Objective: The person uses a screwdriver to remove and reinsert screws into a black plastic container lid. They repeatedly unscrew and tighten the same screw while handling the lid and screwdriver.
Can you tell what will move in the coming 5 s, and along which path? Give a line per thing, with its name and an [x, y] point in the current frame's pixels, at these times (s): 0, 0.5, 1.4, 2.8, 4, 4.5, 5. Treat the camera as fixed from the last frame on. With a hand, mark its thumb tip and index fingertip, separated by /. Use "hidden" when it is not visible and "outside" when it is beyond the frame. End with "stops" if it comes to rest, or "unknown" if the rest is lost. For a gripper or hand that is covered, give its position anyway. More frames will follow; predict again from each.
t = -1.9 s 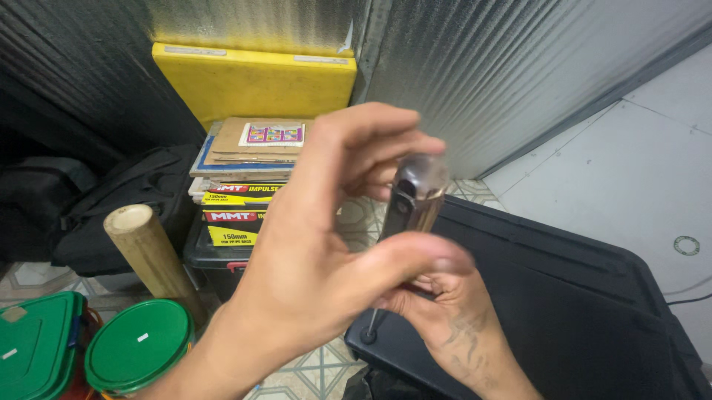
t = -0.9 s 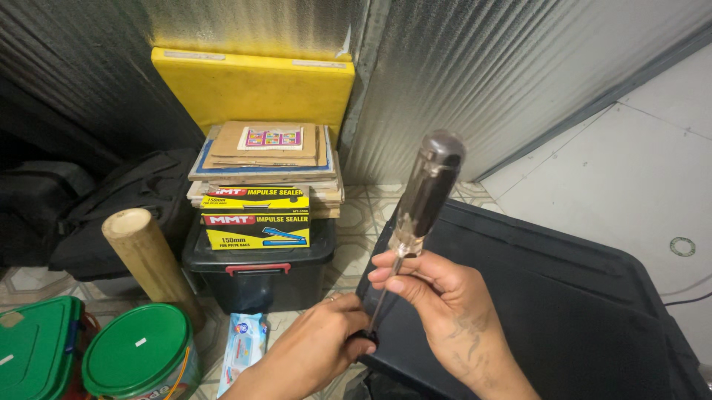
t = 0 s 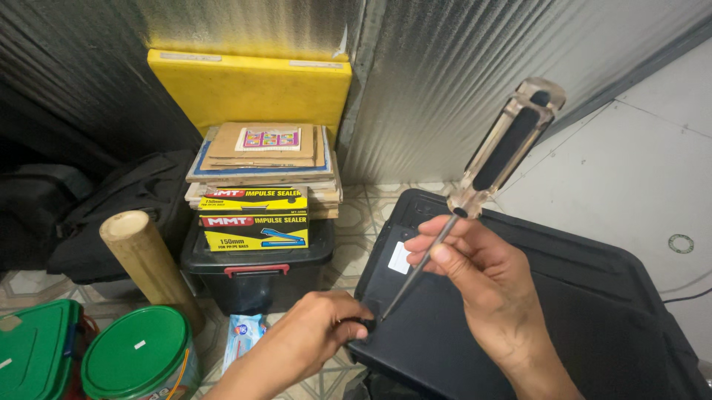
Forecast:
screwdriver with clear and black handle: [466, 202] [462, 202] [453, 187] [395, 246] [422, 219] [419, 221] [434, 231]
small round black rubber foot with screw: [366, 324] [363, 312] [366, 286] [393, 303] hidden hidden hidden
left hand: [366, 332]/[369, 317] [359, 323]/[366, 312] [354, 272]/[372, 282] [374, 297]/[400, 299] [326, 228]/[331, 222] [281, 218]/[278, 215] [273, 210]/[268, 206]
right hand: [437, 248]/[424, 233] [436, 248]/[425, 231] [437, 240]/[425, 224] [407, 274]/[397, 269] [430, 241]/[417, 244] [427, 240]/[411, 245] [445, 251]/[432, 253]

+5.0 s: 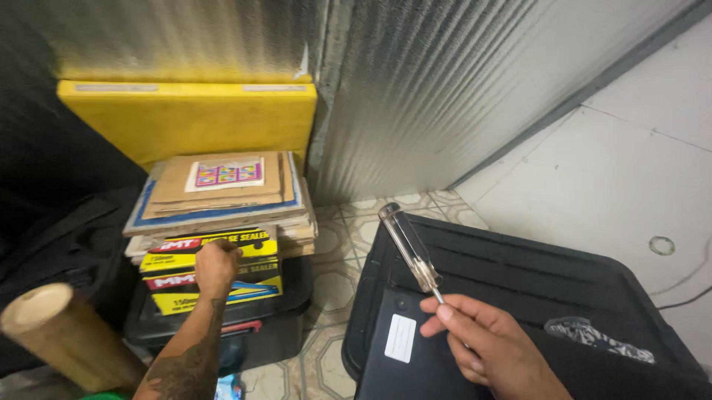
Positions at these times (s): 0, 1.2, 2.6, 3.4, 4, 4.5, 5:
screwdriver with clear and black handle: [429, 281] [458, 264] outside outside outside outside outside
left hand: [239, 252]/[232, 248] [396, 210]/[412, 216] outside outside outside outside outside
right hand: [446, 308]/[428, 307] [482, 304]/[449, 294] outside outside outside outside outside

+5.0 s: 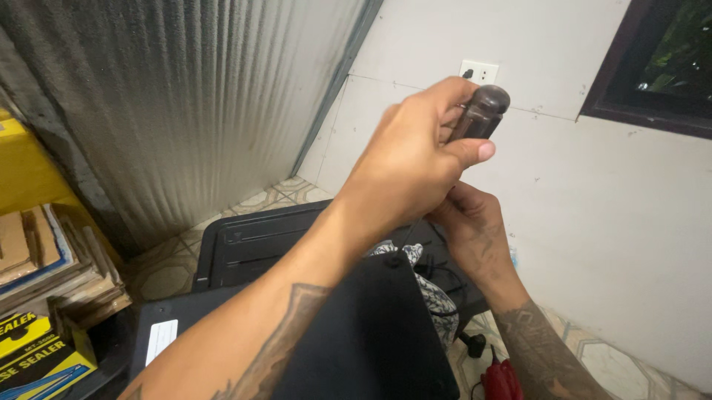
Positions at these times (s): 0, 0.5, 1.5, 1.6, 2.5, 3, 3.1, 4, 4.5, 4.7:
screwdriver with clear and black handle: [447, 176] [447, 171] [449, 180] [446, 178] [445, 178] [432, 165] [436, 164] [440, 159] stops
left hand: [507, 136]/[492, 96] [507, 143]/[496, 102] [504, 146]/[504, 99] [501, 149]/[484, 115] [488, 136]/[484, 87] [481, 136]/[443, 96] [476, 108]/[497, 40] [464, 111]/[437, 86] [474, 106]/[488, 36] [478, 107]/[488, 53]
right hand: [430, 196]/[419, 191] [419, 200]/[413, 188] [425, 198]/[424, 190] [424, 197]/[424, 188] [421, 194]/[415, 182] [430, 163]/[442, 148] [430, 161]/[438, 140] [430, 156]/[449, 128] [424, 159]/[446, 120] [425, 162]/[442, 124]

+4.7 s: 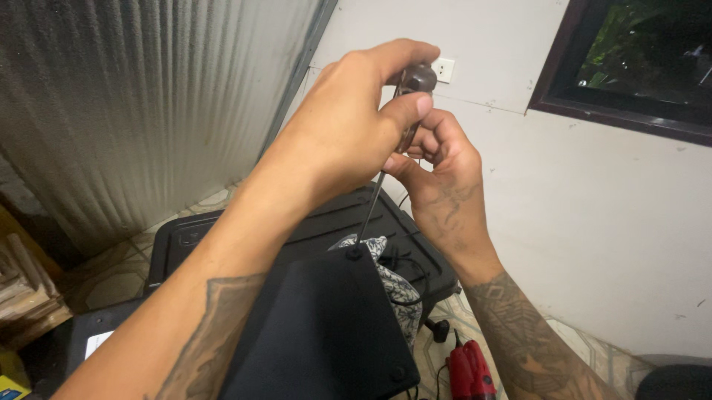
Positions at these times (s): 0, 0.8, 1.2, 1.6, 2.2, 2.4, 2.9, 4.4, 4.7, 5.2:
screwdriver with clear and black handle: [394, 151] [394, 156] [394, 153] [391, 155] [382, 160] [385, 157] [386, 154] [396, 155] stops
left hand: [424, 99]/[431, 48] [442, 107]/[409, 77] [457, 114]/[409, 66] [444, 103]/[427, 39] [439, 109]/[413, 79] [441, 111]/[401, 85] [445, 114]/[389, 89] [445, 102]/[426, 45] [438, 100]/[433, 65] [464, 116]/[400, 77]
right hand: [379, 155]/[395, 118] [372, 159]/[397, 114] [382, 153]/[389, 138] [385, 152]/[379, 129] [385, 155]/[390, 119] [375, 160]/[387, 124] [386, 159]/[386, 148] [391, 158]/[390, 150] [389, 150]/[388, 120] [385, 162]/[390, 148]

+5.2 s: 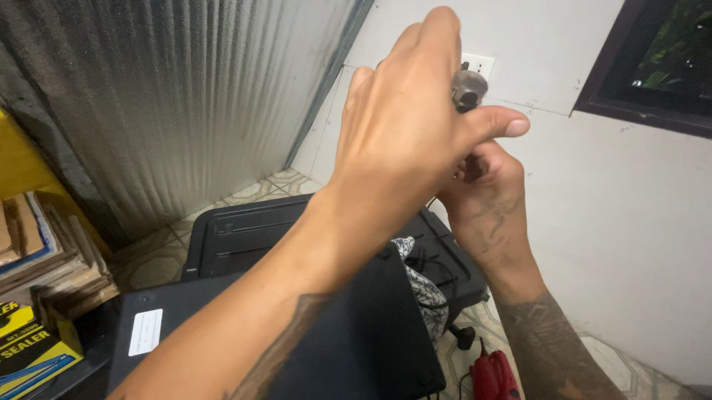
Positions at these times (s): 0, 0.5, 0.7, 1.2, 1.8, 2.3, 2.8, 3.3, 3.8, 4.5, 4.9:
screwdriver with clear and black handle: [442, 159] [444, 156] [447, 154] [444, 151] [439, 150] [433, 147] [440, 144] [441, 146] [430, 153] [443, 156] [444, 151]
left hand: [526, 115]/[456, 72] [510, 113]/[465, 65] [510, 117]/[472, 54] [505, 125]/[472, 53] [470, 109]/[484, 36] [475, 111]/[483, 40] [496, 110]/[468, 46] [481, 121]/[468, 33] [501, 123]/[455, 71] [384, 263]/[387, 245] [388, 258]/[386, 247]
right hand: [427, 162]/[432, 147] [426, 162]/[434, 133] [432, 151]/[445, 136] [419, 168]/[434, 136] [432, 153]/[426, 136] [426, 164]/[428, 122] [433, 165]/[439, 121] [434, 160]/[430, 125] [410, 185]/[408, 168] [418, 190]/[420, 177] [421, 181]/[418, 165]

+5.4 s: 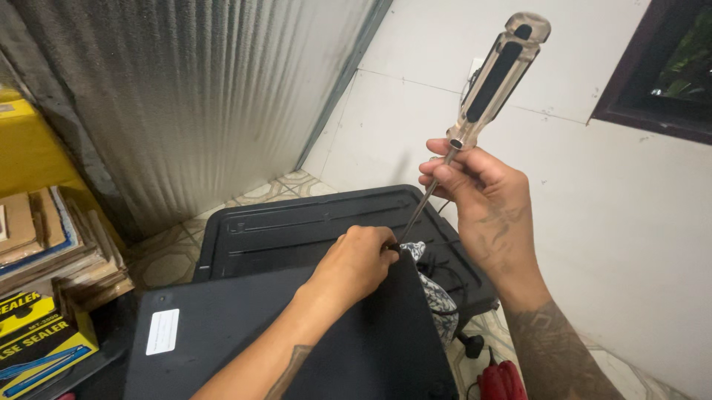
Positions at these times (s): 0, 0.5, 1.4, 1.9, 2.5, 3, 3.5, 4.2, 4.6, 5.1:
screwdriver with clear and black handle: [461, 137] [458, 128] [495, 74] [351, 134] [228, 197] [186, 243] [179, 246] [181, 224] [315, 173] [474, 240]
small round black rubber foot with screw: [393, 248] [387, 243] [379, 249] hidden hidden hidden hidden hidden [5, 324] [5, 324]
left hand: [394, 254]/[395, 244] [391, 254]/[396, 239] [382, 254]/[387, 248] [294, 203]/[292, 196] [83, 235]/[81, 225] [11, 309]/[7, 306] [60, 319]/[59, 316] [47, 248]/[45, 243] [251, 205]/[255, 188] [513, 202]/[505, 146]
right hand: [438, 166]/[431, 148] [433, 160]/[425, 141] [465, 122]/[456, 98] [337, 174]/[338, 158] [238, 231]/[240, 218] [196, 264]/[201, 259] [188, 272]/[197, 264] [195, 248]/[191, 243] [316, 206]/[308, 198] [465, 255]/[448, 243]

